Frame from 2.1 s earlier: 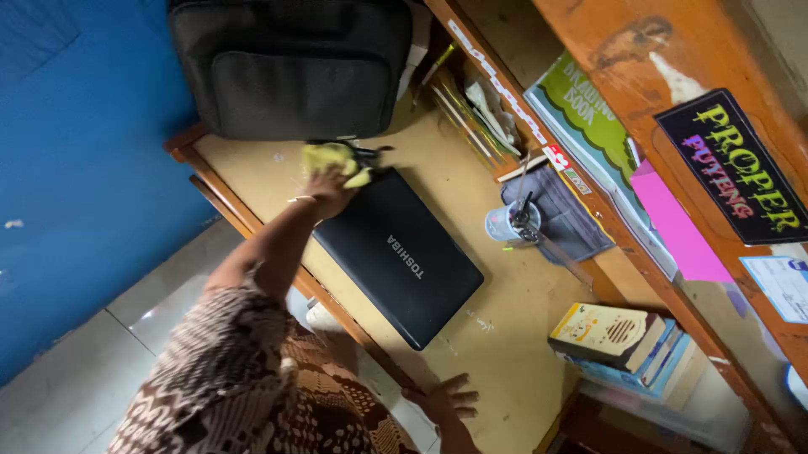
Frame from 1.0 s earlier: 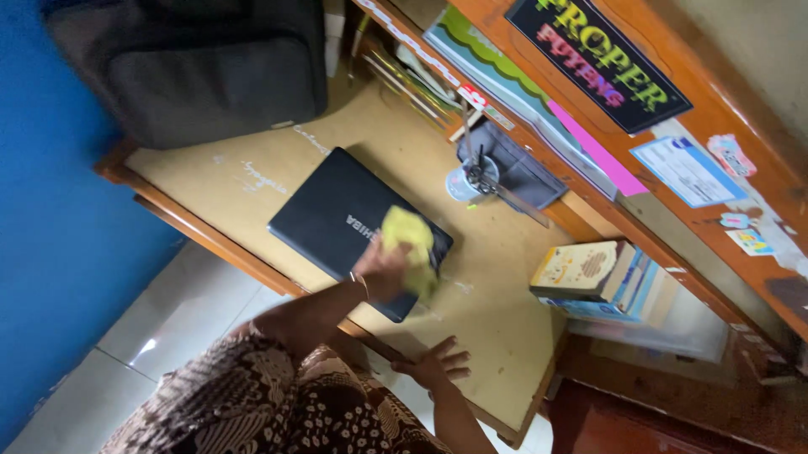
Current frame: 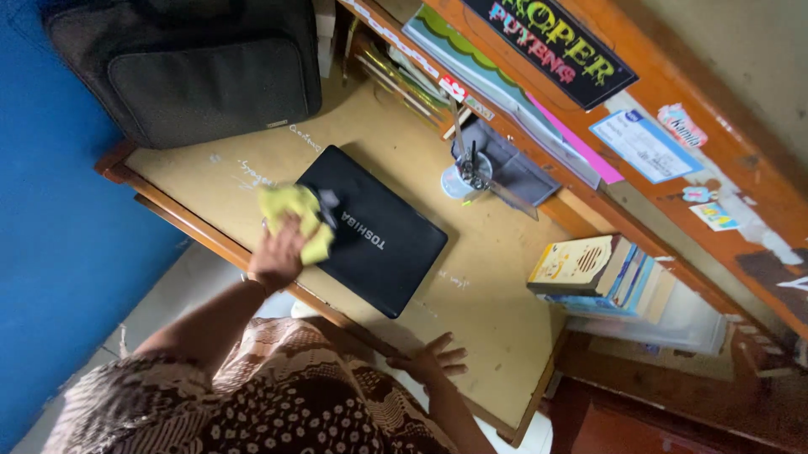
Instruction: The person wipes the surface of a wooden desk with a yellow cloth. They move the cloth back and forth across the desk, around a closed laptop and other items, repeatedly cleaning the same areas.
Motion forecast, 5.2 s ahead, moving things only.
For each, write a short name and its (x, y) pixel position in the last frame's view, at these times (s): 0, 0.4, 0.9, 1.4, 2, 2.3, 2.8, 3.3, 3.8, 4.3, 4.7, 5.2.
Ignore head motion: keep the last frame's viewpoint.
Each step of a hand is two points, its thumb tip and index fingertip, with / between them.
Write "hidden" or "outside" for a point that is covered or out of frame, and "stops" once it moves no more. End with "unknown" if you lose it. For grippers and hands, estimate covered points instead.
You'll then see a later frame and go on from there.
yellow cloth: (298, 217) (372, 191) (311, 220) (411, 239) (309, 171) (407, 232) (293, 244) (444, 326) (457, 327) (495, 244) (464, 302) (475, 284)
left hand: (296, 252)/(317, 221) (384, 229)/(388, 194) (313, 257)/(334, 228) (410, 266)/(427, 253) (335, 202)/(333, 164) (411, 262)/(428, 244) (305, 269)/(309, 253) (435, 355)/(439, 304) (324, 284)/(287, 295) (319, 292)/(288, 296) stops
right hand: (388, 358)/(453, 337) (390, 357)/(454, 334) (388, 359)/(452, 337) (389, 360)/(453, 336) (389, 357)/(456, 336) (390, 361)/(456, 338) (387, 378)/(413, 354) (452, 370)/(454, 364) (457, 340)/(491, 315) (476, 238)/(481, 220) (433, 305)/(440, 280) (451, 295)/(448, 273)

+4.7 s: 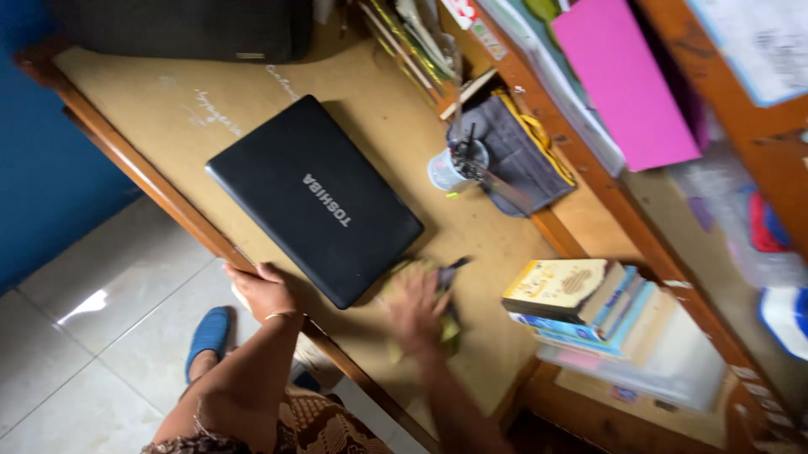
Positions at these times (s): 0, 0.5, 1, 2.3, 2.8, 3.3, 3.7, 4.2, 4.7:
yellow cloth: (424, 303) (441, 285) (474, 232) (437, 268) (427, 311) (500, 238) (388, 326) (462, 243) (433, 285)
right hand: (389, 300)/(401, 273) (411, 292)/(413, 268) (449, 228)/(460, 207) (406, 270)/(415, 240) (399, 319)/(398, 299) (480, 218)/(495, 207) (338, 348)/(347, 312) (437, 245)/(441, 222) (400, 274)/(419, 252)

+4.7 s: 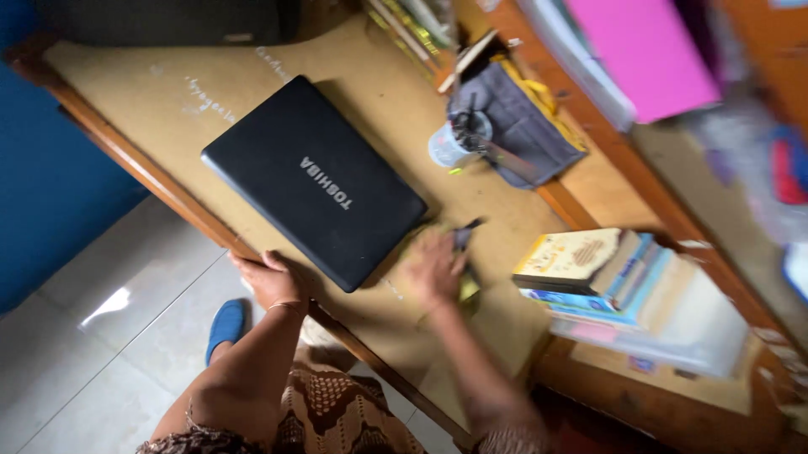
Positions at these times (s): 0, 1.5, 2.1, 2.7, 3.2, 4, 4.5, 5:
yellow cloth: (442, 267) (415, 302) (485, 221) (427, 289) (487, 214) (492, 235) (427, 276) (455, 253)
right hand: (409, 258)/(426, 234) (394, 313)/(385, 294) (459, 215)/(470, 191) (399, 309)/(394, 279) (463, 207)/(476, 186) (465, 236)/(470, 209) (395, 281)/(410, 252) (427, 260)/(425, 229)

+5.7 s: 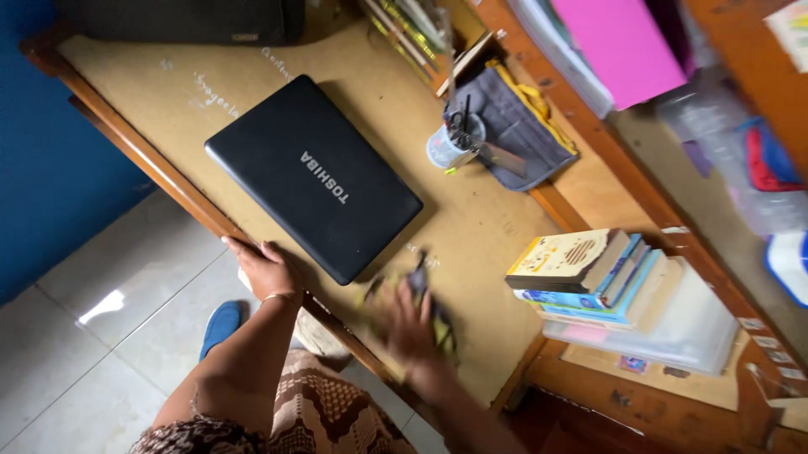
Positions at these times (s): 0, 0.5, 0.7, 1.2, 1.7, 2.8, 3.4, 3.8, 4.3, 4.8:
yellow cloth: (407, 315) (513, 330) (499, 328) (344, 307) (201, 183) (153, 123) (305, 284) (396, 345) stops
left hand: (264, 243)/(221, 236) (264, 246)/(224, 241) (267, 245)/(229, 239) (265, 254)/(235, 239) (187, 222)/(222, 219) (147, 222)/(203, 221) (234, 240)/(213, 235) (274, 212)/(225, 192) (303, 207)/(254, 199) (286, 189)/(268, 200)
right hand: (388, 317)/(382, 296) (488, 321)/(502, 297) (481, 310)/(500, 293) (307, 325)/(297, 296) (180, 203)/(158, 166) (111, 139)/(106, 101) (282, 309)/(273, 280) (365, 354)/(366, 319) stops

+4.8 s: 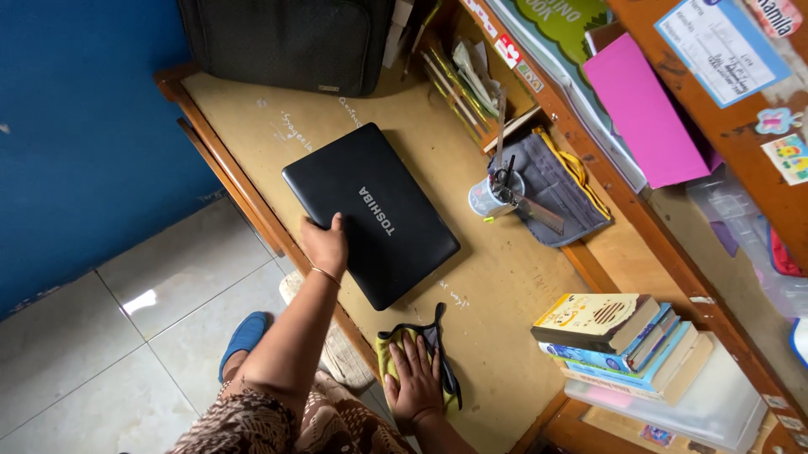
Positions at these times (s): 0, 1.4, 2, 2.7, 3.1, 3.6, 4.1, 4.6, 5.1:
yellow cloth: (418, 367) (396, 344) (266, 140) (270, 180) (369, 319) (499, 328) (393, 341) (294, 207) (291, 129)
black Toshiba laptop: (371, 214) (394, 210) stops
left hand: (339, 213)/(321, 221) (306, 230)/(285, 205) (268, 229)/(259, 208) (236, 196)/(255, 204) (290, 222)/(254, 213) (282, 224)/(255, 213) (284, 227)/(258, 217) (270, 227)/(257, 215) (282, 231)/(258, 217)
right hand: (386, 378)/(391, 343) (363, 351)/(372, 318) (232, 147)/(237, 118) (241, 183)/(242, 157) (339, 323)/(343, 292) (479, 311)/(498, 294) (364, 350)/(363, 318) (274, 220)/(267, 192) (266, 127)/(275, 101)

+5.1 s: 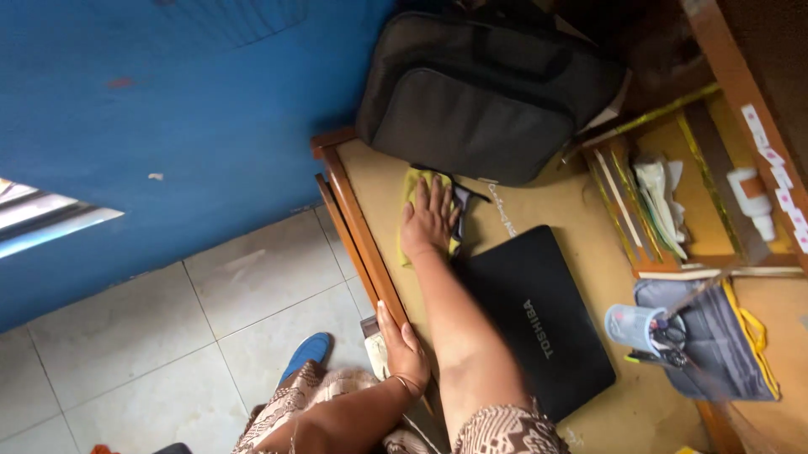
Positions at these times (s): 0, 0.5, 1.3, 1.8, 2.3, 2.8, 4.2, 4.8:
yellow cloth: (433, 212) (424, 287) outside (639, 407) outside (567, 326) (484, 425) outside
left hand: (404, 325)/(380, 301) (394, 321)/(378, 296) (419, 343)/(397, 321) (415, 342)/(393, 318) (419, 345)/(398, 321) (420, 353)/(401, 328) (411, 348)/(386, 328) (418, 346)/(399, 321)
right hand: (408, 205)/(423, 177) (403, 285)/(401, 262) outside (619, 389)/(637, 372) outside (545, 306)/(565, 283) (451, 422)/(447, 397) outside

